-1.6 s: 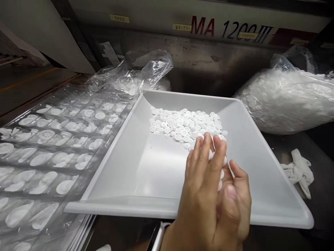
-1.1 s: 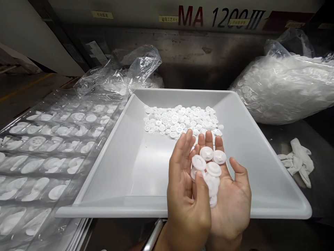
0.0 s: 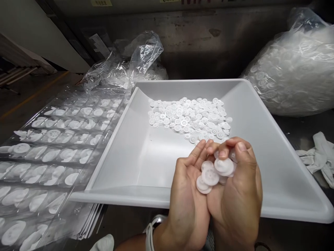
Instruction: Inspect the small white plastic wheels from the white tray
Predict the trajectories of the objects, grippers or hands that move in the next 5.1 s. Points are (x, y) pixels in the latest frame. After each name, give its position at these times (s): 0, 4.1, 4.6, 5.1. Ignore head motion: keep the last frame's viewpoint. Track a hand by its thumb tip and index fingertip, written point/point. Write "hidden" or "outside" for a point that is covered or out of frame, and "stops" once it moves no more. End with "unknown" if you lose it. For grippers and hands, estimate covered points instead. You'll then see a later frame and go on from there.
handful of white plastic wheels: (215, 173) (244, 169) (203, 165) (204, 167)
left hand: (192, 153)/(206, 141) (115, 166)/(124, 147) (196, 151)/(207, 133) (196, 154)/(205, 134)
right hand: (241, 143)/(229, 149) (261, 151)/(249, 145) (233, 177)/(222, 145) (207, 174)/(209, 165)

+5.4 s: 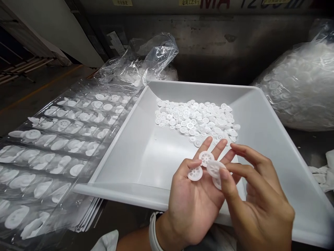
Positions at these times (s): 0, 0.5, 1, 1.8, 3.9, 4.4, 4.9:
handful of white plastic wheels: (208, 169) (211, 164) (207, 163) (211, 169) (220, 169) (225, 176) (236, 180)
left hand: (202, 158)/(210, 137) (199, 157)/(207, 139) (196, 156)/(201, 140) (202, 163)/(209, 141) (209, 165)/(216, 143) unknown
right hand: (225, 171)/(222, 172) (227, 170)/(237, 162) (221, 174)/(216, 170) (211, 188)/(208, 178) (231, 188)/(252, 162) (236, 188)/(258, 150) (257, 168)/(230, 136)

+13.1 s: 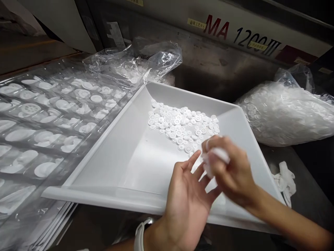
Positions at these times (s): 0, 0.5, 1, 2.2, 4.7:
handful of white plastic wheels: (214, 159) (196, 176) (196, 177) (201, 179) (208, 180)
left hand: (188, 161)/(201, 151) (189, 153)/(195, 142) (189, 155)/(196, 142) (195, 152)/(207, 146) (203, 162)/(208, 146)
right hand: (209, 149)/(203, 151) (218, 181)/(204, 154) unknown

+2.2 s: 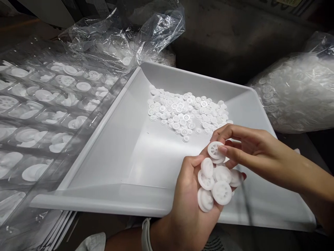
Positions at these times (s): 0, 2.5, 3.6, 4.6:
handful of white plastic wheels: (215, 181) (222, 180) (224, 177) (228, 180)
left hand: (206, 148)/(222, 141) (216, 161)/(220, 139) (214, 163)/(221, 137) (226, 168)/(229, 142)
right hand: (217, 153)/(217, 153) (276, 189)/(266, 171) (240, 156)/(236, 137) (234, 167)/(227, 149)

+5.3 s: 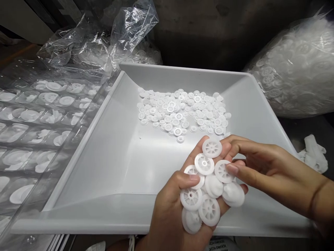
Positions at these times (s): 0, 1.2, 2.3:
handful of white plastic wheels: (209, 186) (200, 179) (199, 176)
left hand: (200, 175)/(207, 138) (192, 165)/(192, 140) (188, 163)/(190, 139)
right hand: (224, 167)/(220, 165) (232, 194)/(219, 176) (221, 159)/(228, 165)

